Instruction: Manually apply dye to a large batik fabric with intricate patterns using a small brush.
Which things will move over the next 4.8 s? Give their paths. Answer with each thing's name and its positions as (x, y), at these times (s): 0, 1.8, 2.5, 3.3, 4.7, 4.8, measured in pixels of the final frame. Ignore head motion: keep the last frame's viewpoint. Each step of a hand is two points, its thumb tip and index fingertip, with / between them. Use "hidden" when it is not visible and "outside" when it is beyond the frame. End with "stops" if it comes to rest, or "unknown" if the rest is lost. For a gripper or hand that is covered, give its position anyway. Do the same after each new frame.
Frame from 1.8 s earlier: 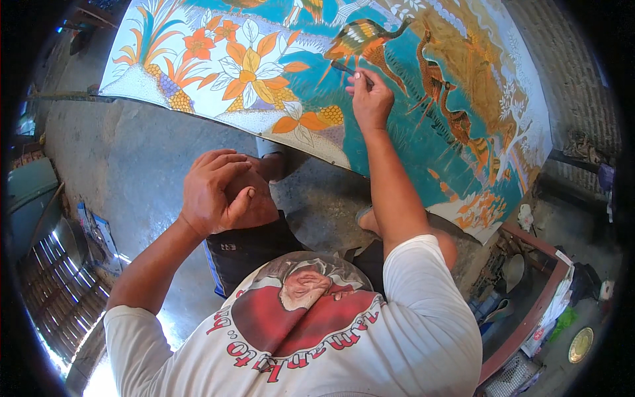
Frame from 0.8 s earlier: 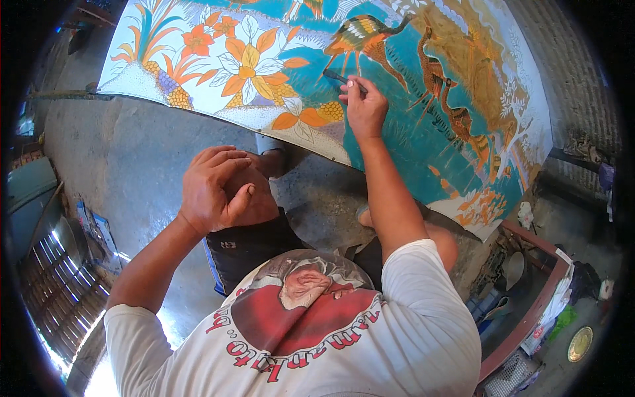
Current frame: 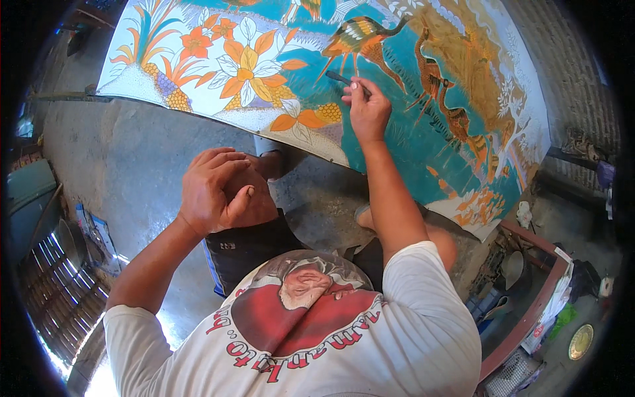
small dark dye brush: (347, 81) (366, 62) (364, 62) (361, 71) (407, 149) (446, 172)
right hand: (354, 84)/(352, 81) (372, 64)/(370, 60) (370, 63)/(368, 60) (366, 73)/(363, 71) (418, 153)/(413, 147) (458, 182)/(456, 173)

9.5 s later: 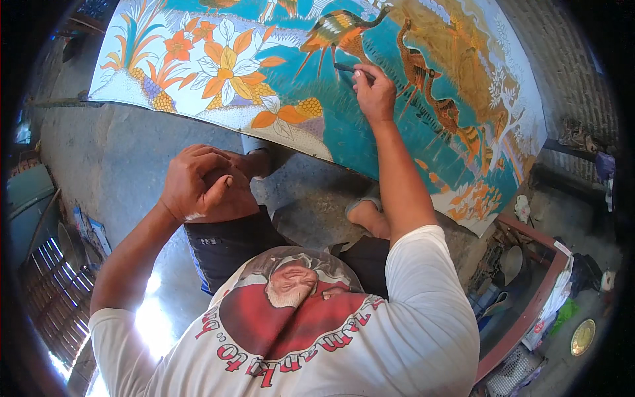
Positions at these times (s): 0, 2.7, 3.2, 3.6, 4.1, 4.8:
small dark dye brush: (354, 70) hidden (488, 163) (362, 54) (347, 51) (352, 52)
left hand: (227, 182)/(225, 170) (249, 160)/(231, 147) (245, 193)/(242, 172) (228, 183)/(225, 167) stops
right hand: (356, 72)/(356, 69) (396, 327)/(395, 322) (501, 195)/(498, 177) (374, 58)/(370, 51) (355, 53)/(350, 47) (359, 53)/(354, 48)

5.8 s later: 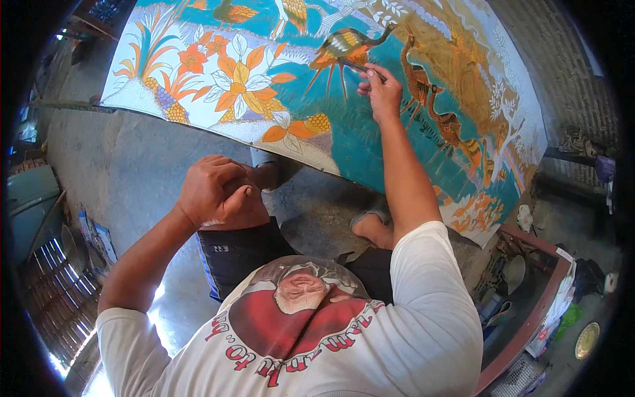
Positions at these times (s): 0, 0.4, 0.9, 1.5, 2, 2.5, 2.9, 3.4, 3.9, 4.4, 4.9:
small dark dye brush: (362, 68) (349, 73) (353, 71) (358, 77) (480, 223) (477, 269) (472, 298) (464, 326) (442, 100) (366, 68) (372, 65)
left hand: (246, 193)/(242, 178) (245, 193)/(242, 178) (244, 193)/(242, 178) (251, 186)/(245, 174) (265, 166)/(250, 162) (237, 155)/(219, 145) (255, 157)/(233, 145) (259, 203)/(261, 176) (252, 198)/(248, 176) (244, 193)/(242, 175) (244, 194)/(241, 177)
right hand: (370, 71)/(366, 66) (355, 75)/(351, 69) (360, 75)/(356, 68) (371, 83)/(365, 76) (492, 241)/(487, 229) (393, 316)/(393, 312) (374, 325)/(374, 320) (461, 335)/(461, 329) (461, 110)/(450, 99) (378, 69)/(372, 65) (382, 67)/(376, 63)

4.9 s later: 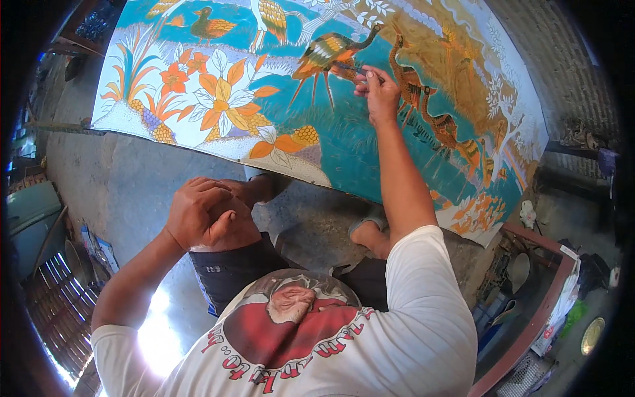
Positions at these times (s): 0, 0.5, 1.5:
small dark dye brush: (358, 70) (365, 67) (372, 65)
right hand: (369, 72)/(363, 68) (374, 70)/(369, 65) (380, 68)/(376, 62)

